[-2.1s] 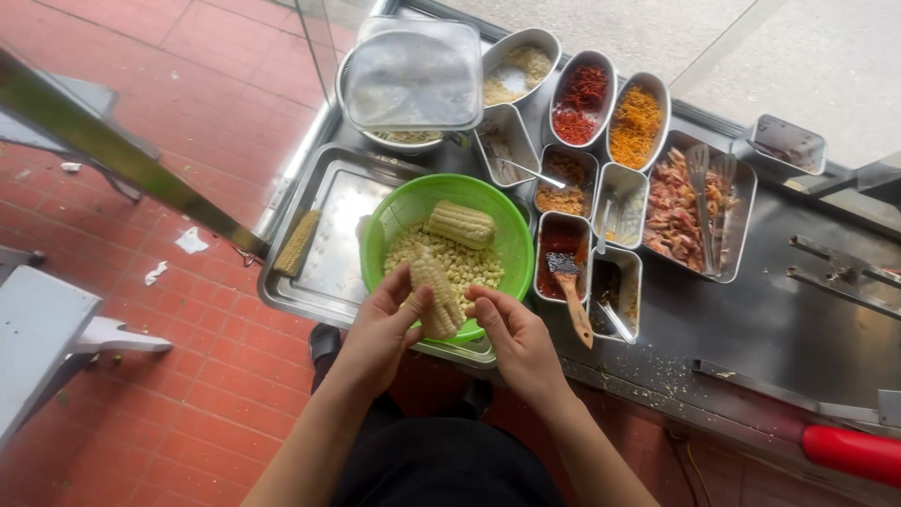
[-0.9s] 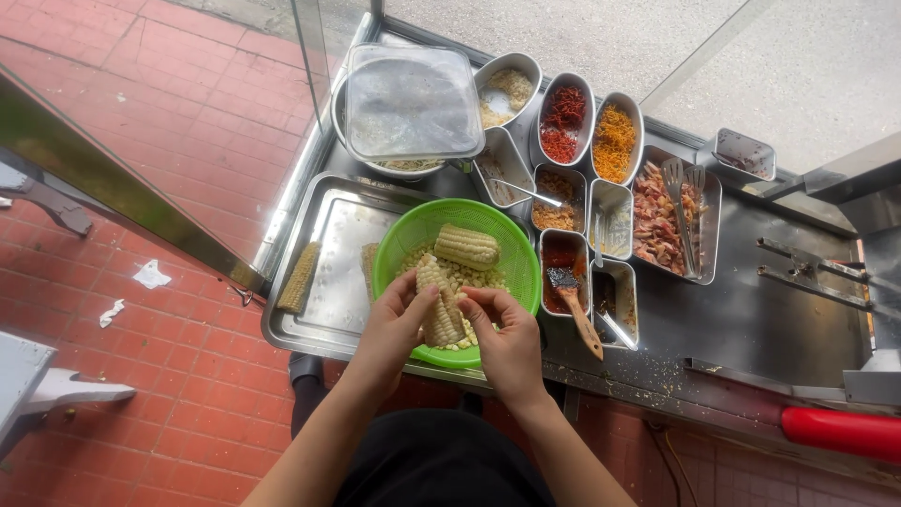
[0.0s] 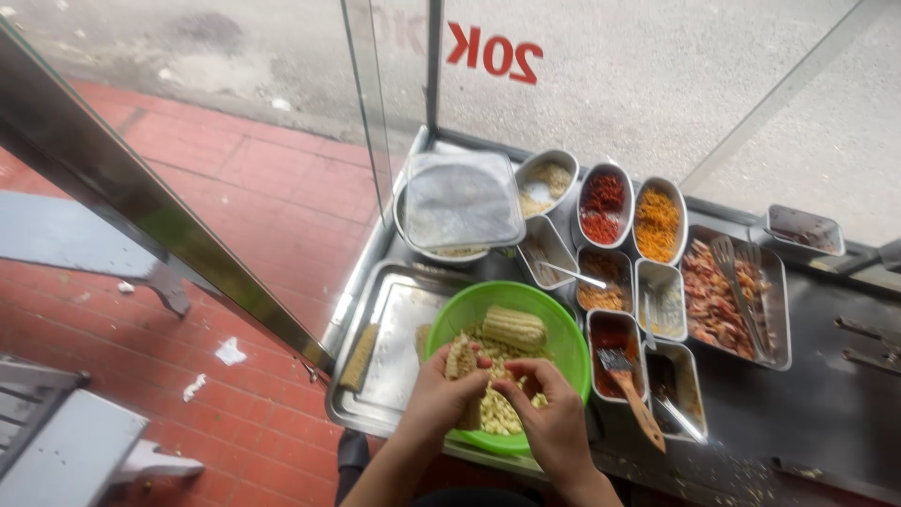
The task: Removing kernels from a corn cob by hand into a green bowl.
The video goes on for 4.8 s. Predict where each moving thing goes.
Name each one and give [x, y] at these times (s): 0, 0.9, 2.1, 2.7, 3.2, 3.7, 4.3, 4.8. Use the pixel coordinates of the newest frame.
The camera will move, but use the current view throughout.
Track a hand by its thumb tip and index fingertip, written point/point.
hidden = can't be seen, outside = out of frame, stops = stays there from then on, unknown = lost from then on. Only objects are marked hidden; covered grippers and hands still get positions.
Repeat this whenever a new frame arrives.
partly shelled corn cob: [463, 377] [513, 351] [511, 363] [505, 376] [508, 381] [507, 384] [509, 388] [505, 381]
left hand: [487, 375]/[480, 354] [536, 365]/[528, 343] [507, 352]/[503, 325] [506, 373]/[498, 336] [507, 378]/[502, 339] [503, 380]/[496, 340] [502, 382]/[500, 347] [511, 388]/[495, 348]
right hand: [497, 383]/[507, 371] [538, 368]/[531, 359] [548, 345]/[517, 342] [522, 358]/[518, 355] [524, 346]/[499, 357] stops

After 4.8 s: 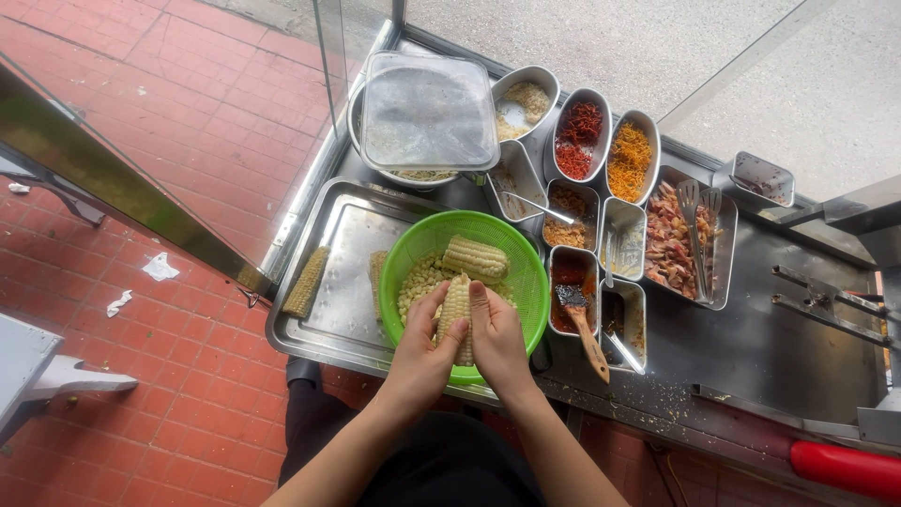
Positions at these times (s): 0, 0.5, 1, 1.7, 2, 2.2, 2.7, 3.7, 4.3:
partly shelled corn cob: [456, 317] [460, 314] [450, 303] [435, 316] [430, 310] [440, 320] [434, 315] [436, 288] [430, 287]
left hand: [463, 323]/[448, 282] [466, 321]/[455, 275] [445, 302]/[441, 269] [452, 309]/[445, 291] [449, 307]/[434, 284] [451, 308]/[454, 295] [445, 309]/[444, 295] [434, 301]/[425, 266] [425, 292]/[413, 264]
right hand: [475, 285]/[454, 297] [484, 280]/[465, 286] [484, 294]/[474, 280] [481, 305]/[482, 279] [473, 311]/[485, 269] [461, 320]/[474, 263] [460, 320]/[475, 282] [448, 323]/[455, 298] [456, 316]/[454, 302]

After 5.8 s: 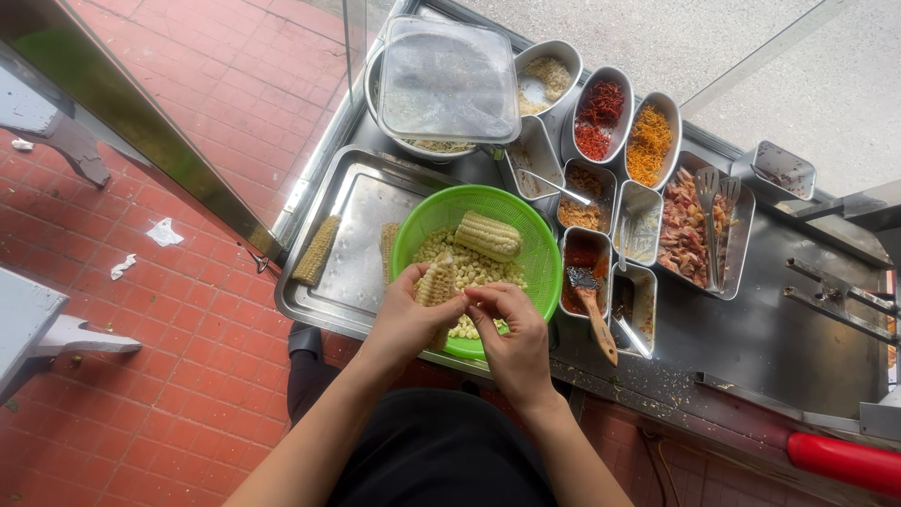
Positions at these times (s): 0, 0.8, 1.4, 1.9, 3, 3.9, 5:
partly shelled corn cob: [436, 299] [432, 298] [429, 299] [445, 283] [457, 282] [462, 288] [433, 300]
left hand: [463, 297]/[451, 274] [466, 294]/[456, 277] [458, 291]/[450, 275] [476, 285]/[466, 265] [481, 292]/[469, 270] [459, 281]/[459, 262] [461, 288]/[449, 270]
right hand: [469, 307]/[469, 291] [474, 305]/[479, 283] [472, 307]/[475, 287] [488, 307]/[496, 296] [485, 304]/[484, 287] [478, 293]/[469, 273] [477, 300]/[481, 276]

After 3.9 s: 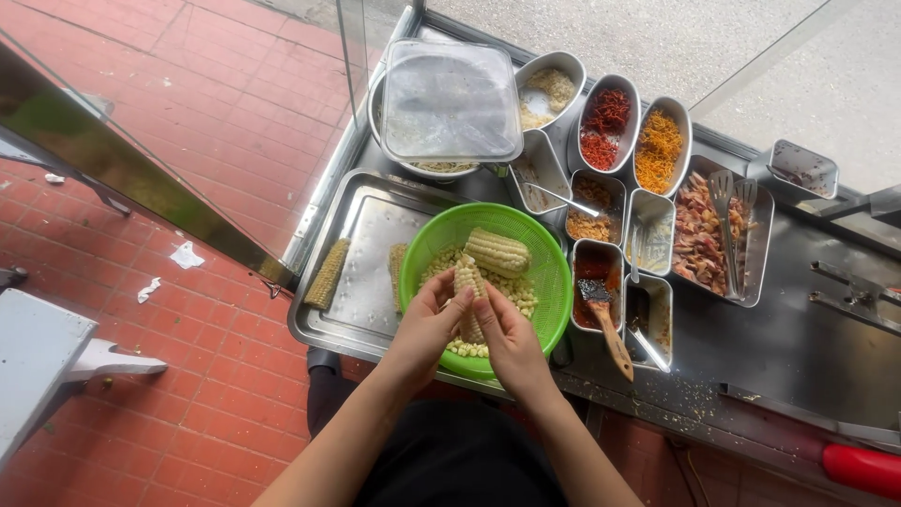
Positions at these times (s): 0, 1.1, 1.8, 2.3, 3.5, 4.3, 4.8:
partly shelled corn cob: [469, 297] [440, 311] [440, 316] [437, 315] [448, 298] [462, 297] [470, 308]
left hand: [465, 290]/[466, 271] [466, 298]/[455, 280] [465, 302]/[461, 285] [466, 308]/[455, 286] [439, 290]/[444, 271] [462, 297]/[449, 268] [474, 312]/[468, 271]
right hand: [484, 302]/[475, 282] [482, 309]/[486, 285] [474, 313]/[477, 302] [476, 315]/[483, 298] [486, 311]/[483, 302] [489, 306]/[487, 290] [483, 297]/[472, 282]

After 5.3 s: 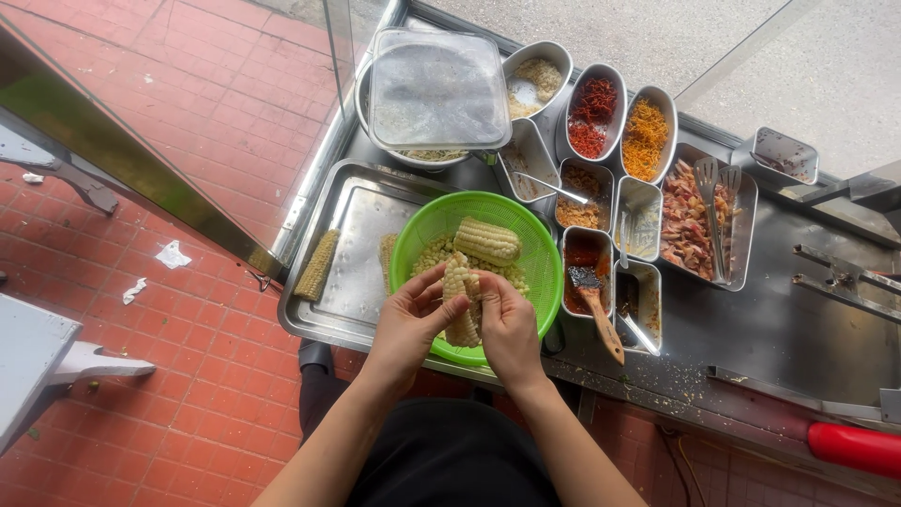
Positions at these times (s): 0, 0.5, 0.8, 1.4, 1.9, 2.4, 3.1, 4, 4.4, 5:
partly shelled corn cob: [460, 299] [440, 296] [438, 304] [435, 300] [433, 301] [449, 299] [467, 303] [444, 286] [445, 276] [439, 275]
left hand: [460, 303]/[450, 264] [433, 280]/[436, 266] [456, 289]/[454, 274] [458, 291]/[451, 274] [459, 292]/[451, 274] [455, 304]/[448, 267] [479, 319]/[469, 264] [429, 276]/[436, 260] [432, 280]/[423, 251] [442, 282]/[434, 244]
right hand: [484, 281]/[468, 274] [469, 293]/[464, 277] [477, 295]/[468, 280] [477, 298]/[468, 285] [470, 303]/[463, 288] [495, 284]/[478, 278] [484, 281]/[477, 279] [488, 290]/[484, 268] [447, 310]/[463, 279] [450, 306]/[437, 288]

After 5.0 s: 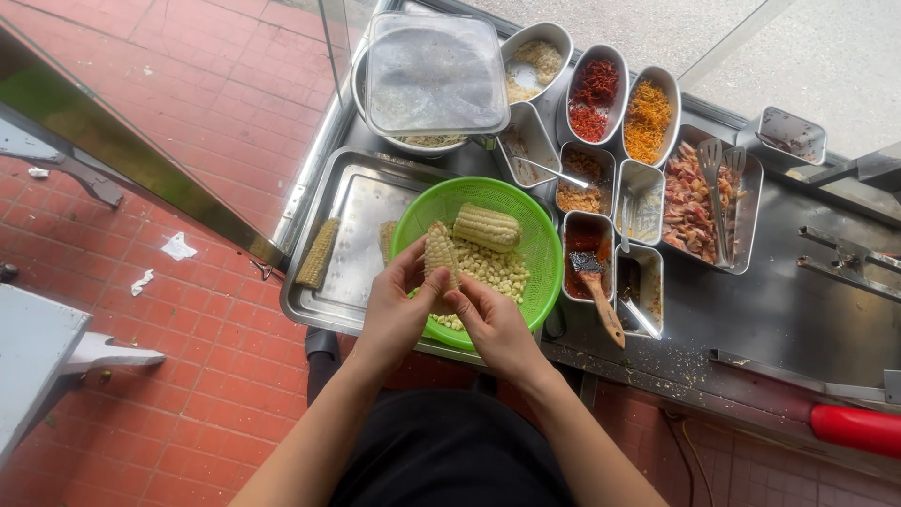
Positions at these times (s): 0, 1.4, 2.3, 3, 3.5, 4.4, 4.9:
partly shelled corn cob: [441, 265] [443, 264] [437, 270] [412, 264] [430, 292] [438, 307] [440, 311]
left hand: [443, 272]/[435, 234] [447, 267]/[436, 233] [432, 266]/[420, 241] [406, 258]/[400, 237] [465, 289]/[446, 268] [462, 283]/[458, 274] [464, 291]/[466, 283]
right hand: [451, 294]/[439, 278] [465, 285]/[459, 269] [467, 286]/[461, 277] [489, 283]/[490, 275] [483, 286]/[487, 273] [476, 298]/[482, 282] [478, 299]/[479, 283]

